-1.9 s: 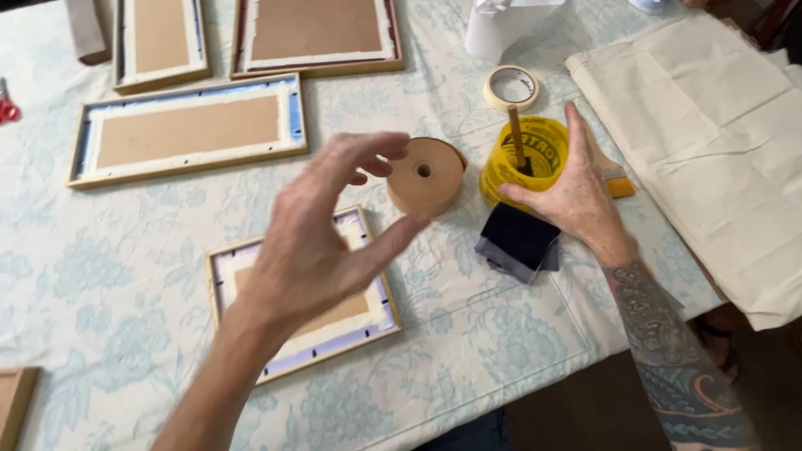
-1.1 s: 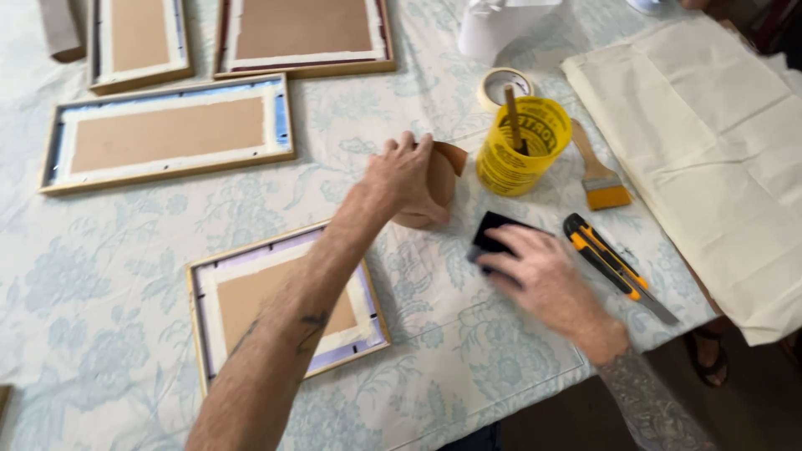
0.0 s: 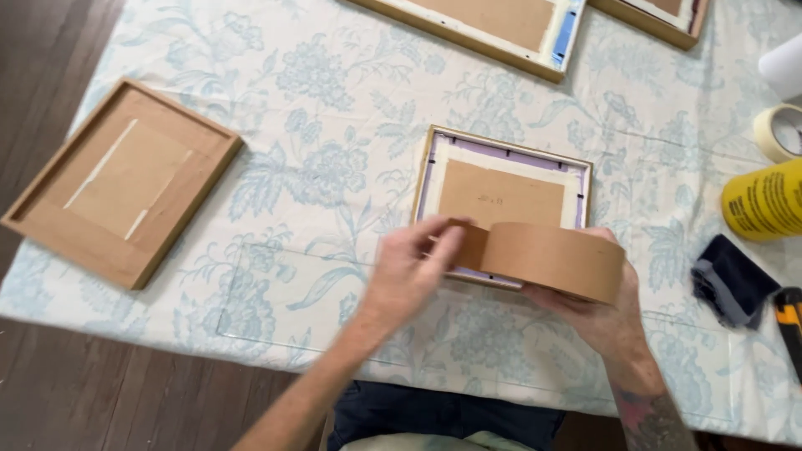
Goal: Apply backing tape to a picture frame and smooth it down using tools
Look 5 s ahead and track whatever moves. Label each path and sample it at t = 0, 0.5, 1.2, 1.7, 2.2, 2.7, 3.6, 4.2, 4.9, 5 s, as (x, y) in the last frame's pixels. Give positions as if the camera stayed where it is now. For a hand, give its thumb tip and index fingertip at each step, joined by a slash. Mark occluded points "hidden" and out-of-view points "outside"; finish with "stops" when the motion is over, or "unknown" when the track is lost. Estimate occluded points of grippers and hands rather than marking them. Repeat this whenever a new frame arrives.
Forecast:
brown paper tape roll: (554, 261) (520, 253) (520, 257) (522, 259) (522, 259) (522, 259) (525, 255) (702, 288) (706, 292) (708, 294)
left hand: (460, 234)/(467, 222) (423, 251)/(418, 242) (422, 266)/(419, 252) (422, 265)/(418, 254) (409, 268)/(418, 258) (410, 264)/(419, 256) (413, 266)/(424, 255) (422, 258)/(418, 261) stops
right hand: (522, 294)/(563, 239) (498, 291)/(531, 234) (505, 282)/(528, 234) (509, 278)/(527, 236) (507, 280)/(526, 235) (510, 278)/(526, 235) (519, 286)/(544, 235) (691, 325)/(708, 272) (700, 331)/(711, 279) (707, 338)/(715, 279)

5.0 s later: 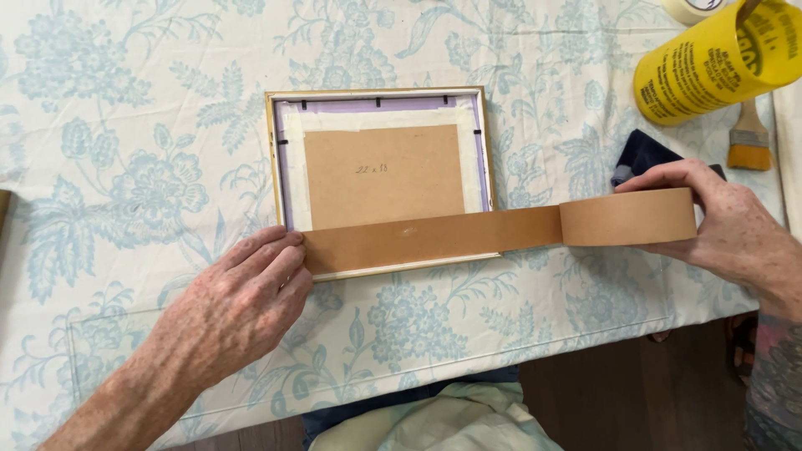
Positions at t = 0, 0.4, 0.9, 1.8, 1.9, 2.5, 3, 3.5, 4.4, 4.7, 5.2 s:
brown paper tape roll: (628, 217) (635, 219) (643, 214) (650, 212) stops
left hand: (300, 271)/(293, 280) (307, 276)/(297, 275) (304, 275)/(294, 276) (323, 262)/(308, 254) (323, 254)/(311, 253) (372, 269)/(382, 249) (399, 315)/(386, 252) (390, 315)/(384, 254) stops
right hand: (637, 250)/(636, 185) (654, 243)/(632, 186) (652, 235)/(639, 183) (460, 257)/(454, 240) (467, 250)/(468, 240) (472, 244)/(472, 240) (467, 248)/(465, 237) (470, 249)/(469, 238) (495, 230)/(494, 223) (495, 219)/(494, 211) (493, 230)/(493, 213)

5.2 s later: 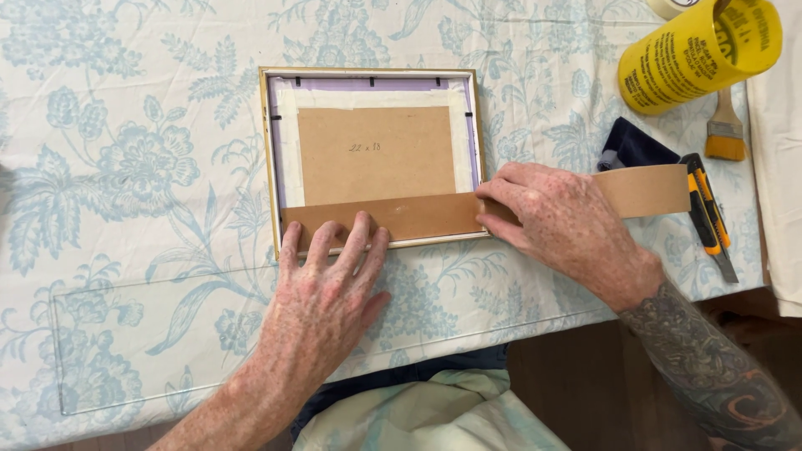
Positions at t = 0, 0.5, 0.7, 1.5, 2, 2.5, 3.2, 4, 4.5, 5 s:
brown paper tape roll: (635, 190) (635, 190) (635, 190) (635, 190) (635, 190) (635, 190) (659, 192) (606, 149) (728, 147) (728, 147)
left hand: (379, 294)/(378, 231) (378, 293)/(377, 229) (378, 293)/(378, 230) (377, 294)/(376, 230) (377, 295)/(377, 231) (382, 293)/(378, 234) (482, 207)/(482, 178) (608, 330)/(593, 305) (678, 251)/(665, 211) (666, 182)/(668, 155)
right hand: (482, 211)/(482, 195) (484, 223)/(487, 210) (486, 226)/(483, 188) (484, 225)/(477, 186) (479, 193)/(493, 195) (487, 227)/(490, 209) (620, 210)/(705, 157) (661, 119)/(613, 87) (684, 251)/(707, 216) (676, 180)/(662, 165)

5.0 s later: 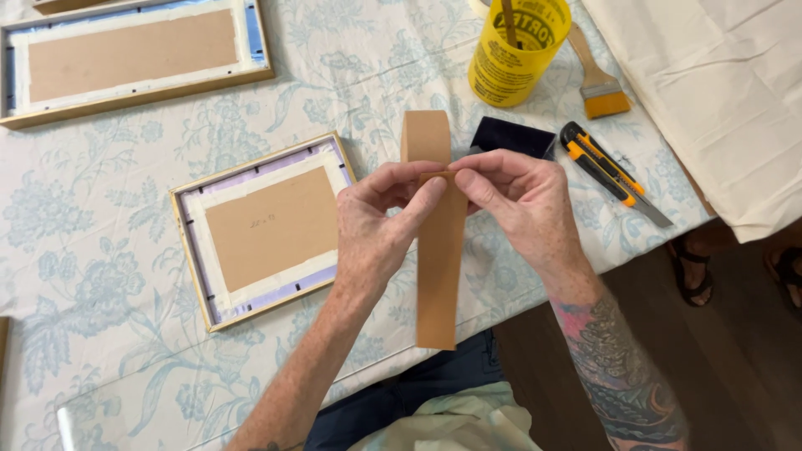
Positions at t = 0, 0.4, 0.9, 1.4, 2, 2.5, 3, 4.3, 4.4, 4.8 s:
black and orange utility knife: (609, 172) (609, 172) (609, 172) (609, 172) (609, 172) (609, 172) (599, 166) (565, 182) (559, 182) (547, 160)
left hand: (444, 181)/(439, 160) (426, 166)/(429, 164) (446, 199)/(446, 197) (420, 214)/(426, 213) (438, 221)/(435, 224) (451, 231)/(455, 231) (437, 248)/(436, 229) (396, 210)/(397, 171) (399, 211)/(400, 172) (431, 225)/(423, 186)
right hand: (457, 176)/(452, 167) (469, 162)/(449, 164) (445, 195)/(448, 184) (492, 205)/(483, 197) (452, 228)/(450, 222) (451, 220)/(452, 215) (585, 175)/(593, 156) (548, 181)/(541, 182) (541, 182)/(535, 180) (530, 163)/(521, 162)

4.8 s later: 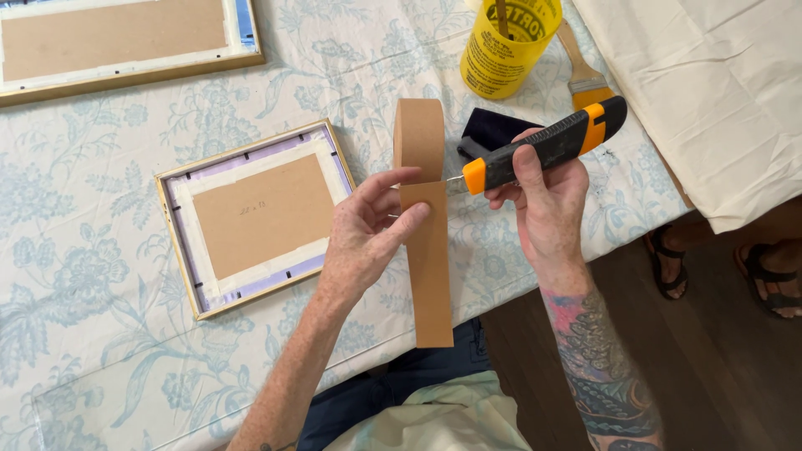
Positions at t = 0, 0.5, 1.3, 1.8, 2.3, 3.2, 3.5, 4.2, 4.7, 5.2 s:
brown paper tape roll: (420, 139) (420, 139) (420, 139) (420, 139) (420, 139) (420, 139) (420, 139) (420, 139) (420, 139) (400, 137)
cut strip of brown tape: hidden hidden hidden hidden hidden hidden hidden (411, 155) (407, 108) (393, 70)
black and orange utility knife: (536, 150) (543, 149) (537, 162) (540, 178) (538, 163) (568, 187) (534, 170) (596, 150) (595, 161) (595, 161)
left hand: (424, 210)/(416, 172) (434, 214)/(426, 183) (435, 229)/(434, 211) (437, 223)/(433, 202) (434, 222)/(433, 203) (430, 229)/(429, 206) (439, 233)/(436, 210) (406, 73)/(406, 58) (409, 58)/(395, 47) (366, 45)/(374, 72)
right hand: (521, 149)/(512, 148) (532, 145)/(523, 144) (528, 156)/(520, 156) (531, 174)/(519, 169) (528, 161)/(519, 156) (570, 180)/(554, 178) (523, 167)/(516, 161) (577, 167)/(591, 134) (452, 130)/(424, 49) (414, 133)/(397, 72)

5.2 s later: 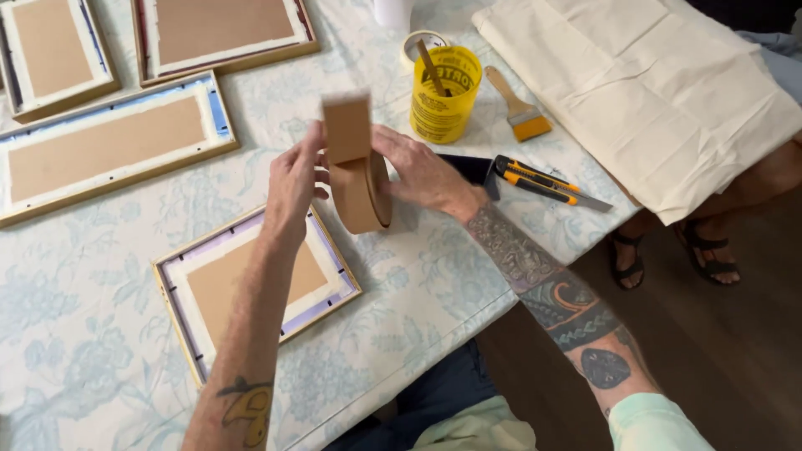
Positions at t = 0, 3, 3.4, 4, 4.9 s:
brown paper tape roll: (363, 190) (359, 174) stops
cut strip of brown tape: (347, 138) (299, 380) (319, 370) (330, 362) (330, 362)
mate gourd with metal straw: hidden hidden hidden (530, 302) (575, 399)
left hand: (319, 124)/(333, 141) (223, 394)/(211, 368) (251, 396)/(237, 382) (564, 362)/(487, 285) (567, 375)/(583, 340)

